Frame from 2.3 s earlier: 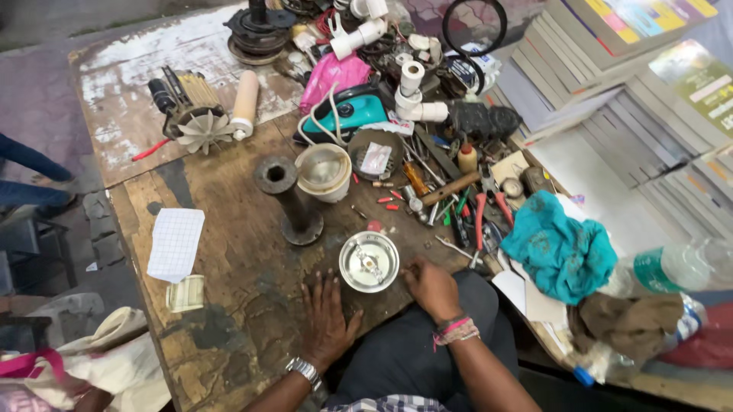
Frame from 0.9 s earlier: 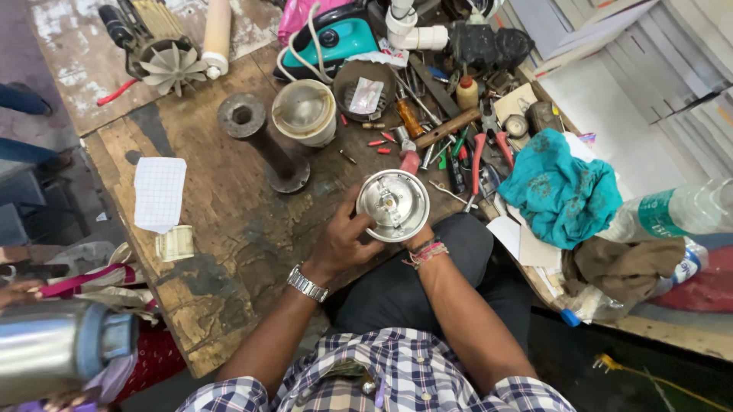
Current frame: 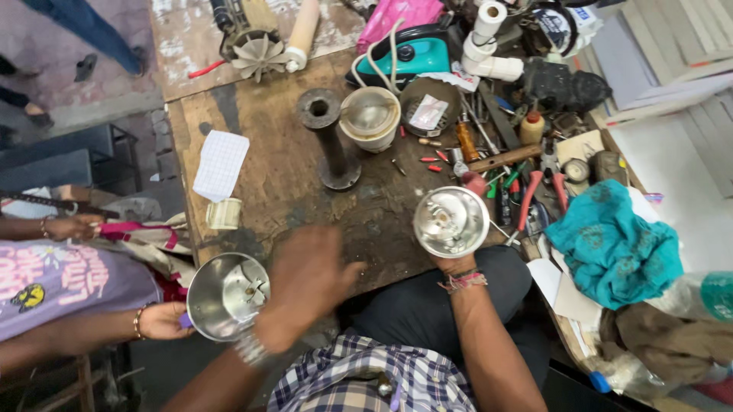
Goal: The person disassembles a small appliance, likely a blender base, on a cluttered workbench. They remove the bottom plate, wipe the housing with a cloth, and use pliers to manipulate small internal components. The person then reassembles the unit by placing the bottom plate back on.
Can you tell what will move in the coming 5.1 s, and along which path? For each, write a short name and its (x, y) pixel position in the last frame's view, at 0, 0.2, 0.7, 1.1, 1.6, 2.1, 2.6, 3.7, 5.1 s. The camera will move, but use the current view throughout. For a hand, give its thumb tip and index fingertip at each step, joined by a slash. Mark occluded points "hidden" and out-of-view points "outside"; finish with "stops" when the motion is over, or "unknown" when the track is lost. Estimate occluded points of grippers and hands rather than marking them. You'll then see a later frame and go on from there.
small steel mixer jar with red base and handle: (451, 221) (458, 225) (467, 229) (460, 233) (448, 230) (417, 217) (384, 225) (401, 223) (441, 230)
medium steel mixer jar with purple handle: (228, 296) (237, 276) (243, 241) (248, 102) (268, 127) stops
large steel mixer jar with black handle: hidden hidden hidden hidden hidden hidden hidden (177, 285) (246, 72)
left hand: (354, 268)/(330, 241) (280, 313)/(246, 302) (291, 264)/(278, 264) (276, 140)/(274, 136) (416, 253)/(418, 238) (401, 216)/(405, 209) (393, 214)/(406, 203) (405, 226)/(413, 210) (270, 118)/(263, 109)
right hand: (459, 204)/(439, 191) (459, 204)/(441, 193) (469, 206)/(451, 196) (466, 212)/(447, 206) (466, 214)/(447, 210) (443, 217)/(442, 201) (416, 224)/(414, 203) (443, 218)/(423, 212) (475, 227)/(459, 216)

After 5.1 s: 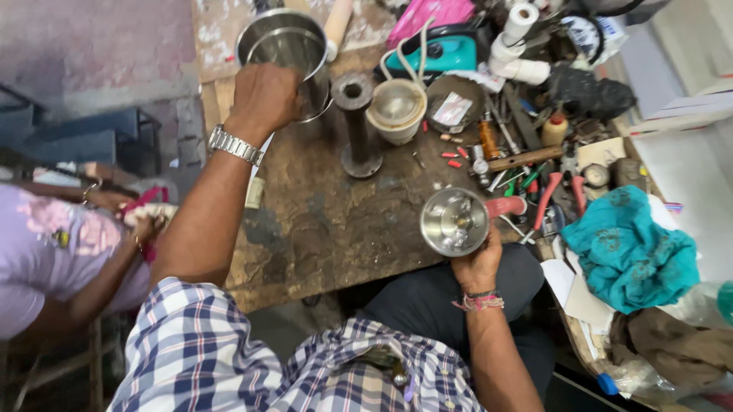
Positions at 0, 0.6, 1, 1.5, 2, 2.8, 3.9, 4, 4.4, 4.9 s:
small steel mixer jar with red base and handle: (455, 222) (456, 219) (449, 219) (452, 217) (447, 220) (410, 214) (428, 225) (445, 234) (450, 213) (452, 192)
folded pale banknote: (254, 192) (255, 190) (221, 153) (223, 193) hidden hidden hidden hidden hidden hidden
white paper slip: (265, 149) (265, 149) (265, 149) (265, 149) (245, 138) hidden hidden hidden hidden hidden
teal cloth: (629, 248) (629, 248) (629, 248) (629, 248) (629, 248) (629, 248) (629, 248) (629, 248) (355, 259) (413, 203)
metal mixer blade: (460, 222) (463, 219) (455, 222) (458, 220) (453, 221) (416, 217) (421, 216) (439, 227) (451, 209) hidden
left hand: (301, 98)/(295, 89) (251, 195)/(234, 198) (210, 163)/(206, 169) (209, 187)/(214, 188) (275, 154)/(247, 133) (397, 191)/(427, 195) (421, 200)/(415, 176) (417, 206)/(408, 174) (363, 297)/(374, 260) (407, 236)/(418, 200)
right hand: (489, 221)/(474, 210) (489, 218)/(472, 203) (488, 216)/(470, 202) (488, 217)/(469, 206) (487, 220)/(470, 209) (454, 216)/(458, 208) (453, 194)/(429, 192) (474, 201)/(454, 196) (483, 200)/(465, 194) (442, 211)/(444, 194)

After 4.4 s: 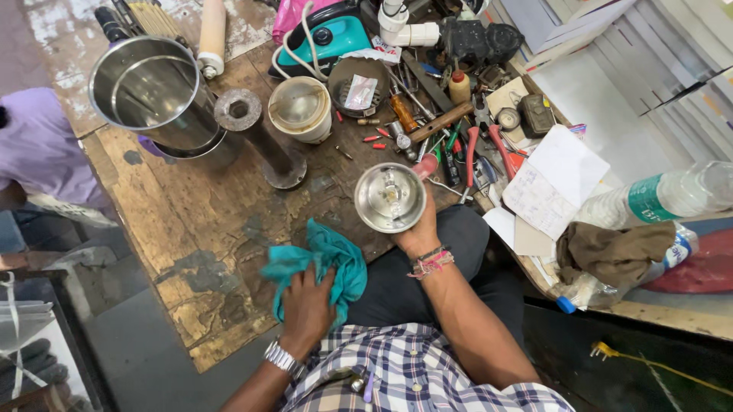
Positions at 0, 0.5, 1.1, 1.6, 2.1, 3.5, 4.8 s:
small steel mixer jar with red base and handle: (391, 197) (385, 178) (323, 217) (316, 211) (341, 192) (363, 199) (329, 191)
teal cloth: (317, 268) (355, 197) (337, 249) (338, 240) (294, 190) (322, 188) hidden
red-handled pliers: (483, 137) (483, 137) (482, 129) (481, 115) (428, 138) (420, 154) (403, 148)
small round drive coupler: hidden hidden (333, 201) (323, 198) (361, 183) hidden (359, 176)
left hand: (334, 306)/(334, 266) (354, 235)/(354, 198) (312, 209)/(341, 198) (316, 201)/(337, 192) (333, 188)/(345, 179) (343, 202)/(361, 189) (354, 223)/(353, 172)
right hand: (417, 175)/(399, 175) (381, 200)/(379, 182) (463, 160)/(487, 146) (480, 124)/(496, 126) (398, 186)/(408, 179) (389, 208)/(410, 202) (429, 152)/(414, 133)

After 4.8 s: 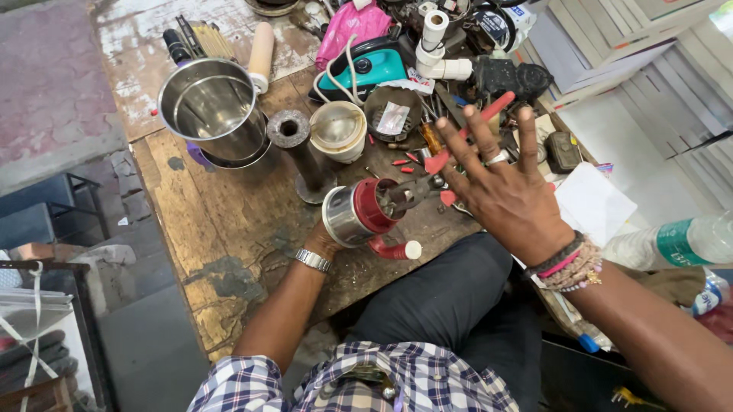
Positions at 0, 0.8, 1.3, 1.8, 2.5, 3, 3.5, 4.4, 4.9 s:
small steel mixer jar with red base and handle: (360, 212) (364, 217) (395, 246) (331, 233) (370, 215) (372, 207) (365, 217) (369, 216) (370, 213)
teal cloth: hidden (320, 200) (333, 232) (334, 219) (335, 203) (323, 194) (322, 205) stops
red-handled pliers: (441, 177) (446, 190) (469, 253) (439, 216) (463, 203) stops
small round drive coupler: (389, 199) (401, 208) hidden hidden hidden hidden hidden hidden hidden
left hand: (381, 245)/(384, 195) (362, 222)/(375, 192) (351, 242)/(356, 212) (334, 227)/(341, 216) (372, 202)/(383, 198) (371, 211)/(370, 190) (371, 219)/(372, 200) (374, 213)/(376, 199) (373, 211)/(376, 196)
right hand: (465, 183)/(451, 164) (460, 204)/(455, 180) (499, 264)/(458, 267) (451, 225)/(445, 212) (403, 217)/(396, 197) (409, 193)/(408, 195) (383, 227)/(405, 194) (385, 226)/(410, 187) (385, 226)/(413, 186)

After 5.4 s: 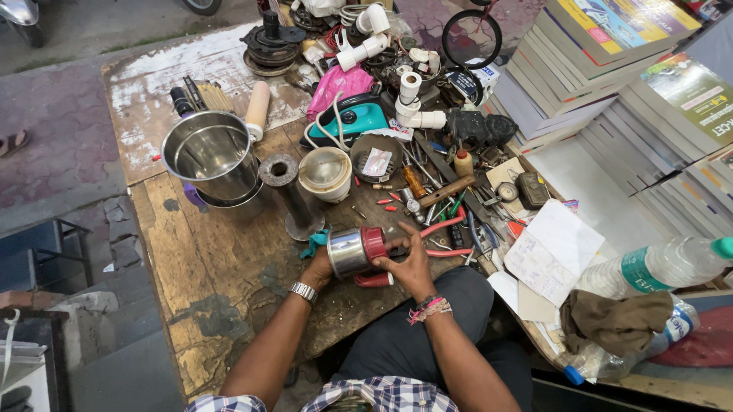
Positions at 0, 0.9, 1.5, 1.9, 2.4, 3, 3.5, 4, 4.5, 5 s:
small steel mixer jar with red base and handle: (356, 251) (349, 257) (345, 254) (350, 256) (363, 225) (350, 218) (350, 218) (355, 238) (357, 211) (357, 211)
teal cloth: (315, 243) (308, 249) (312, 261) (314, 270) (317, 281) (334, 250) (314, 272) (299, 275) (220, 248) (253, 259)
metal mixer blade: hidden hidden hidden hidden (316, 276) (357, 247) (362, 259) (343, 310) stops
small round drive coupler: hidden (388, 241) hidden hidden hidden hidden hidden (395, 227) stops
left hand: (360, 247)/(364, 234) (348, 249)/(352, 237) (359, 262)/(356, 230) (366, 260)/(366, 229) (307, 280)/(322, 264) (338, 261)/(346, 239) (325, 279)/(323, 252) (307, 273)/(295, 264) (275, 278)/(253, 254) (348, 316)/(340, 301)
right hand: (372, 259)/(399, 220) (393, 237)/(395, 223) (373, 259)/(388, 214) (352, 275)/(374, 211) (363, 239)/(379, 186) (366, 249)/(360, 233) (382, 253)/(374, 241) (358, 298)/(351, 281) (375, 276)/(369, 255) (399, 259)/(397, 252)

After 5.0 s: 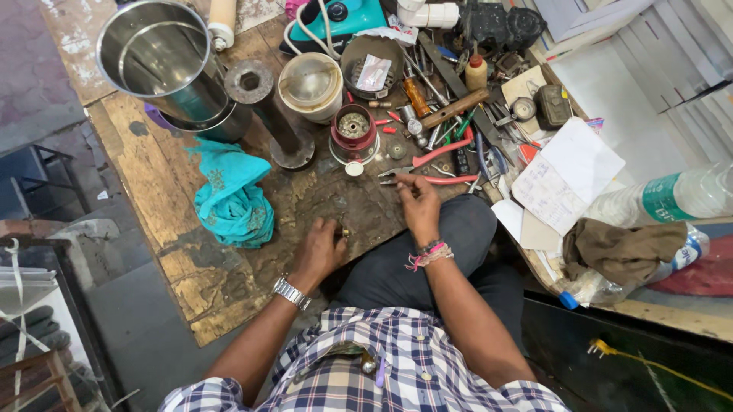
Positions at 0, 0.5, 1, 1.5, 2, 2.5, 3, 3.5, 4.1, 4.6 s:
metal mixer blade: (344, 232) (356, 208) (377, 172) (375, 162) stops
left hand: (345, 240)/(337, 226) (364, 211)/(352, 207) (375, 173)/(372, 166) (366, 159)/(370, 175) (368, 158)/(363, 164) (365, 159)/(365, 158) (365, 163)/(366, 160) (364, 164)/(365, 162) (351, 158)/(358, 162) (339, 148)/(354, 161)
right hand: (398, 182)/(396, 175) (367, 208)/(364, 200) (387, 178)/(384, 166) (383, 170)/(380, 158) (379, 156)/(377, 152) (378, 158)/(378, 152) (379, 162)/(374, 153) (383, 154)/(378, 154) (378, 167)/(375, 159) (382, 169)/(378, 162)

